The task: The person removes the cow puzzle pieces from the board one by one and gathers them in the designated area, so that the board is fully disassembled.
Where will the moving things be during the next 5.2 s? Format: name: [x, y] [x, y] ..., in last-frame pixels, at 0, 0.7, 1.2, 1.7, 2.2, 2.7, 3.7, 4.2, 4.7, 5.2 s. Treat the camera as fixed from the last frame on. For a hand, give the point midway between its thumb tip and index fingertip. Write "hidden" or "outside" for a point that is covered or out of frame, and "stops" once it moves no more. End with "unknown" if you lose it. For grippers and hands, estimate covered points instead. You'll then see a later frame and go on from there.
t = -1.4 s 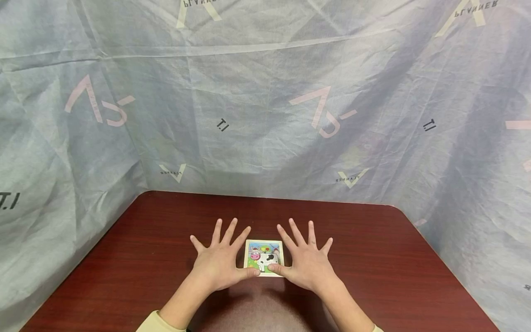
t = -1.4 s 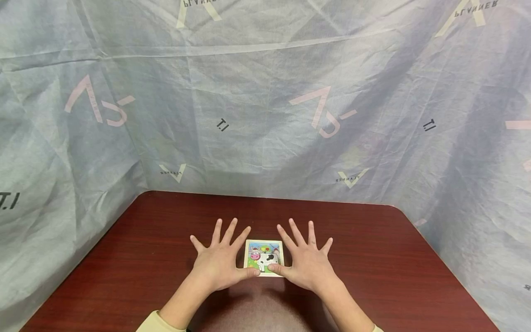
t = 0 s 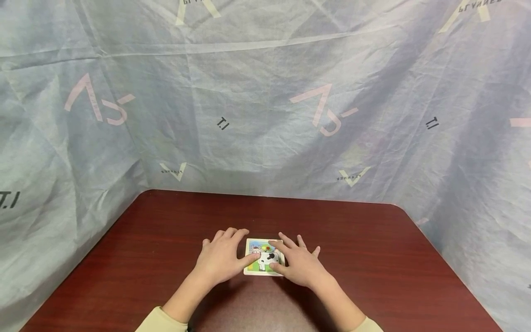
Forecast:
blue corner puzzle piece with pink tab: [255, 245] [255, 245] [255, 245] [255, 245] [255, 245] [255, 245] [256, 245] [256, 244] [247, 244] [232, 245]
left hand: [256, 243] [256, 243] [251, 246] [254, 247] [255, 247] [255, 247] [256, 245] [255, 243] [246, 241] [231, 242]

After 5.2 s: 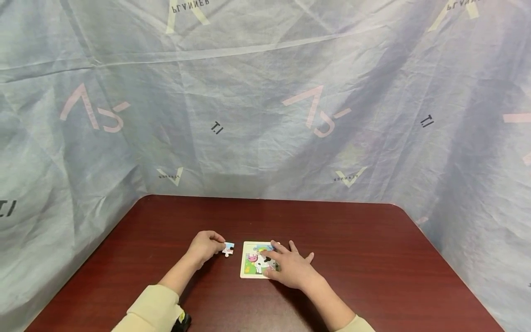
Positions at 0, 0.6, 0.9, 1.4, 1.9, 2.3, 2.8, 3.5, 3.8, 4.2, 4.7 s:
blue corner puzzle piece with pink tab: [228, 248] [211, 248] [203, 248] [190, 249] [182, 250] stops
left hand: [227, 244] [210, 244] [202, 245] [188, 245] [181, 246] [181, 246] [182, 246] [207, 241] [219, 242] [231, 244] [245, 247]

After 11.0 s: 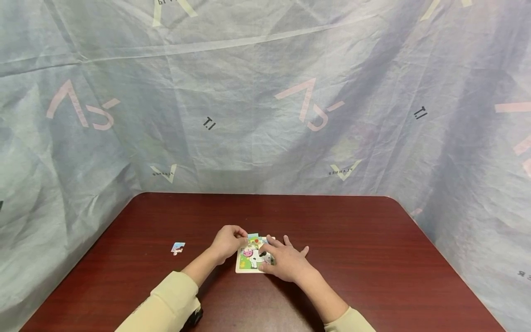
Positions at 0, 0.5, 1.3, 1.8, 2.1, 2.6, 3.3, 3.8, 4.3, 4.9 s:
blue, green and yellow edge puzzle piece: [253, 239] [243, 239] [220, 242] [209, 244] [204, 243] [197, 244] stops
left hand: [250, 240] [240, 239] [217, 240] [205, 242] [199, 242] [193, 242] [192, 243] [194, 239] [222, 240] [248, 243]

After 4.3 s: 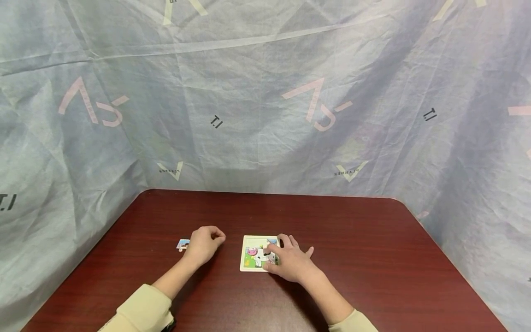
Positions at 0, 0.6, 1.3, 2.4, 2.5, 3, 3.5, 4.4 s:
left hand: [227, 239] [253, 241] [264, 243] [268, 242] stops

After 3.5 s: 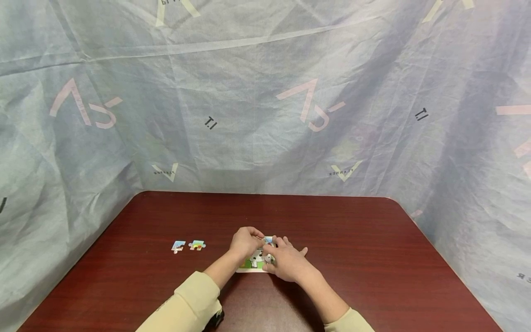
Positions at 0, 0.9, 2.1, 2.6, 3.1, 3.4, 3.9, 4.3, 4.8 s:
blue corner puzzle piece with white tab: [268, 241] [267, 241] [243, 240] [232, 241] [225, 242] stops
left hand: [267, 241] [266, 240] [243, 239] [232, 239] [224, 241] [222, 241] [219, 241] stops

